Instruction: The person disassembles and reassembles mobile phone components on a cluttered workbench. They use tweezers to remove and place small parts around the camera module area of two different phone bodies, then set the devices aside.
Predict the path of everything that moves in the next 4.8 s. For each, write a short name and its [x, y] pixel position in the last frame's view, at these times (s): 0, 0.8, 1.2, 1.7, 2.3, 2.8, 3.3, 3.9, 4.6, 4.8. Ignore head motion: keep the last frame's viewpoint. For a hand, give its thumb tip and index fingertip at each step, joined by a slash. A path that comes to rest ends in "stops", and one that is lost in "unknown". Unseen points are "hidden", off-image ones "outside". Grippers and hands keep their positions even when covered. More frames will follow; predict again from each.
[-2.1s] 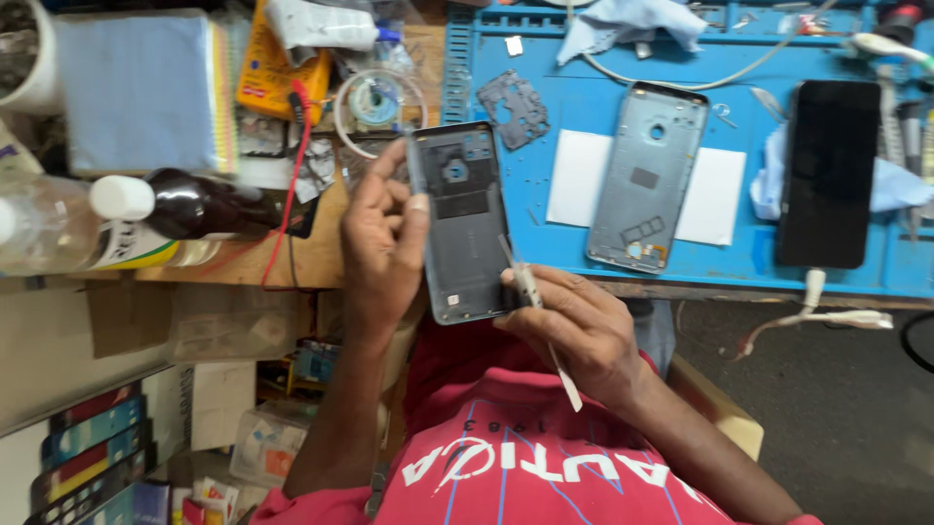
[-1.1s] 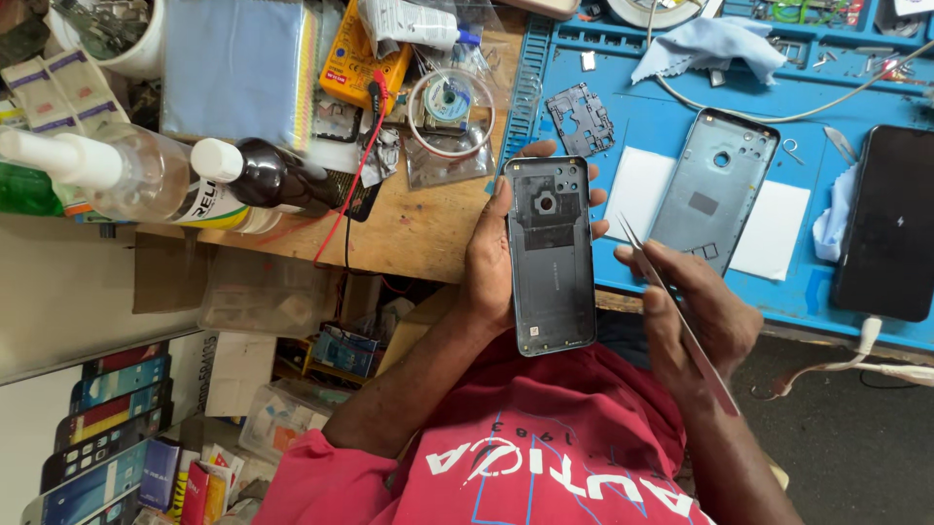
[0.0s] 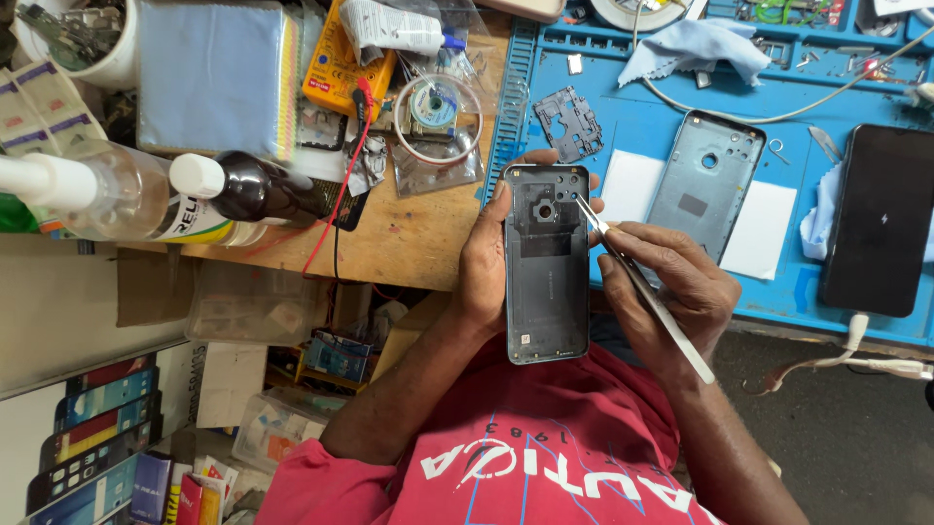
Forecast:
metal tweezers: [645, 289] [651, 290] [654, 291] [675, 285] [666, 287] [659, 289] stops
right hand: [606, 260]/[616, 234] [613, 251]/[615, 237] [615, 253]/[616, 237] [631, 256]/[625, 234] [618, 251]/[617, 235] stops

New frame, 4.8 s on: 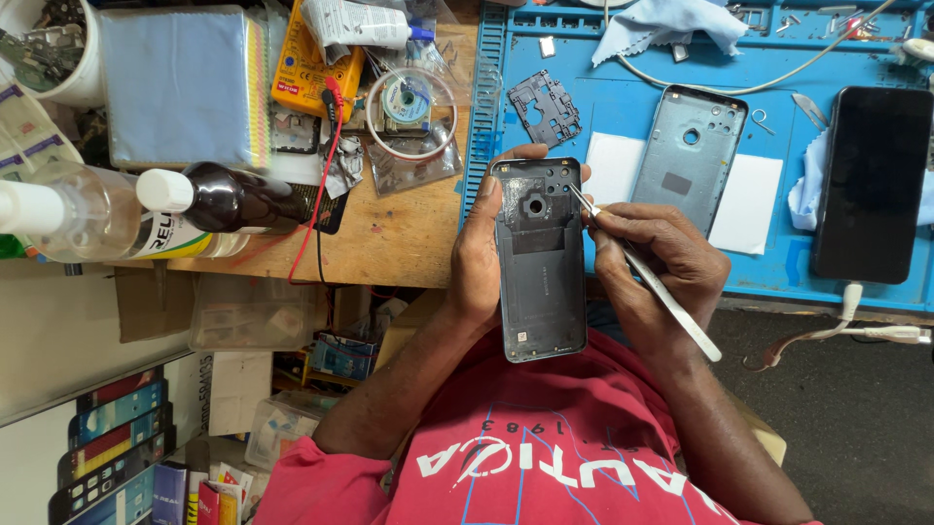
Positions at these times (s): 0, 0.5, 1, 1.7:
metal tweezers: [644, 271] [658, 268] [665, 278] [654, 281]
right hand: [604, 235]/[600, 216] [613, 233]/[611, 217] [626, 243]/[623, 230] [612, 246]/[609, 230]

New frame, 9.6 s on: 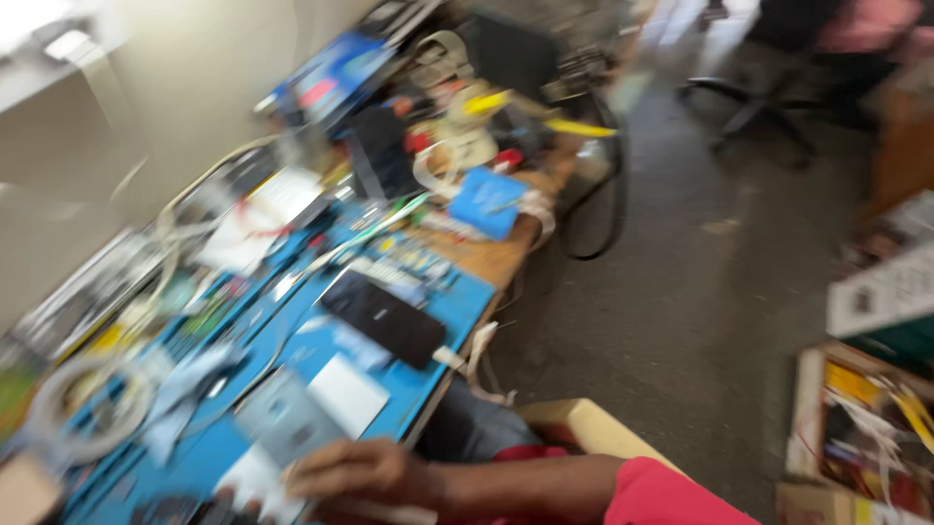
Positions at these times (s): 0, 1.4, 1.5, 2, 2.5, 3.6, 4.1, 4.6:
right hand: [334, 487]/[308, 479] [316, 484]/[300, 475] [316, 484]/[301, 474] [315, 479]/[301, 474] [313, 481]/[300, 474] [309, 487]/[296, 477] [312, 486]/[297, 474] [310, 479]/[297, 468]

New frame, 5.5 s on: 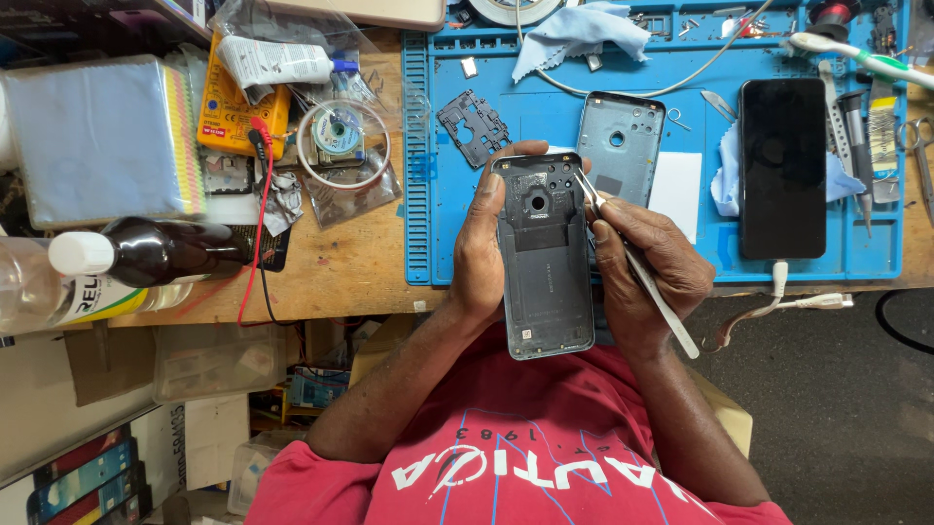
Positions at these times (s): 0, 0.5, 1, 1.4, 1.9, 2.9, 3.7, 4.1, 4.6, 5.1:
dark grey phone back cover: [544, 255] [543, 255] [437, 199] [450, 190] [457, 186] stops
metal tweezers: [635, 262] [635, 259] [705, 251] [715, 243] [723, 245] [666, 223] [694, 219] [706, 220] [719, 221] [718, 224]
beige phone case: [362, 12] [362, 12] [362, 12] [362, 12] [362, 12] [362, 12] [362, 12] outside outside outside
left hand: [489, 176]/[545, 150] [490, 174]/[546, 150] [383, 117]/[420, 85] [405, 112]/[399, 62] [406, 112]/[385, 43] outside outside [460, 11]/outside outside outside
right hand: [598, 224]/[607, 207] [598, 222]/[607, 204] [668, 204]/[683, 177] [683, 200]/[699, 172] [687, 202]/[700, 181] [658, 220]/[654, 202] [679, 211]/[679, 199] [682, 202]/[686, 190] [684, 193]/[691, 182] [682, 195]/[689, 179]

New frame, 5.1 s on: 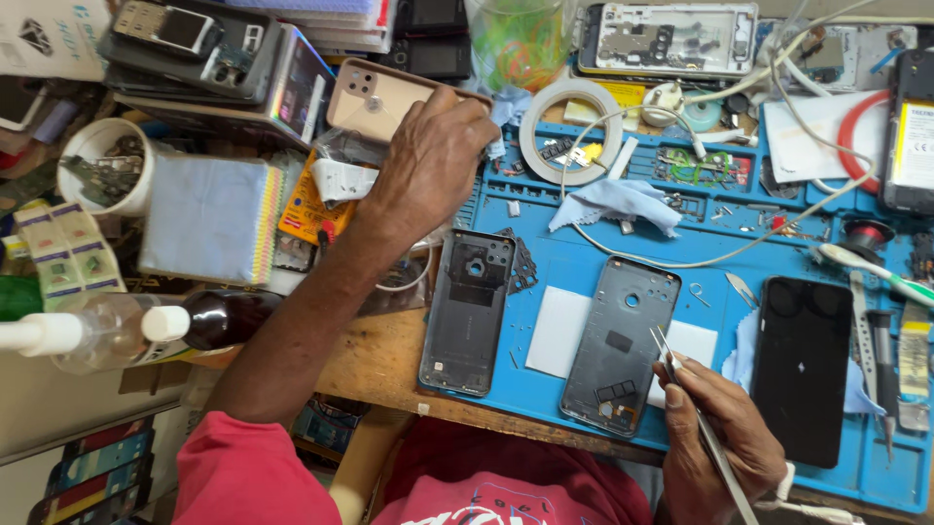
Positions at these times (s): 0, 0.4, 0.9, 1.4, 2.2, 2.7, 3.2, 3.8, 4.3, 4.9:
metal tweezers: [705, 429] [701, 415] [694, 401] [694, 405] [692, 407] [693, 396] [686, 391] [703, 419] stops
clear plastic jar of rubber bands: [522, 39] [522, 39] outside [510, 8] [314, 79] [370, 85] [382, 38] [532, 30] [515, 30] [515, 30]
small light blue cloth: [505, 115] [429, 112] hidden hidden [411, 118] stops
roll of tape: [572, 131] [572, 131] [572, 131] [572, 131] [572, 131] [572, 131] [572, 131] [572, 131] [572, 131] [549, 136]
left hand: [467, 141]/[491, 133] [394, 90]/[407, 78] [502, 27]/outside [494, 103]/[502, 82] [333, 191]/[336, 163] [357, 194]/[384, 164] [384, 146]/[396, 111] [512, 15]/outside [527, 149]/[537, 145] [498, 153]/[521, 150]

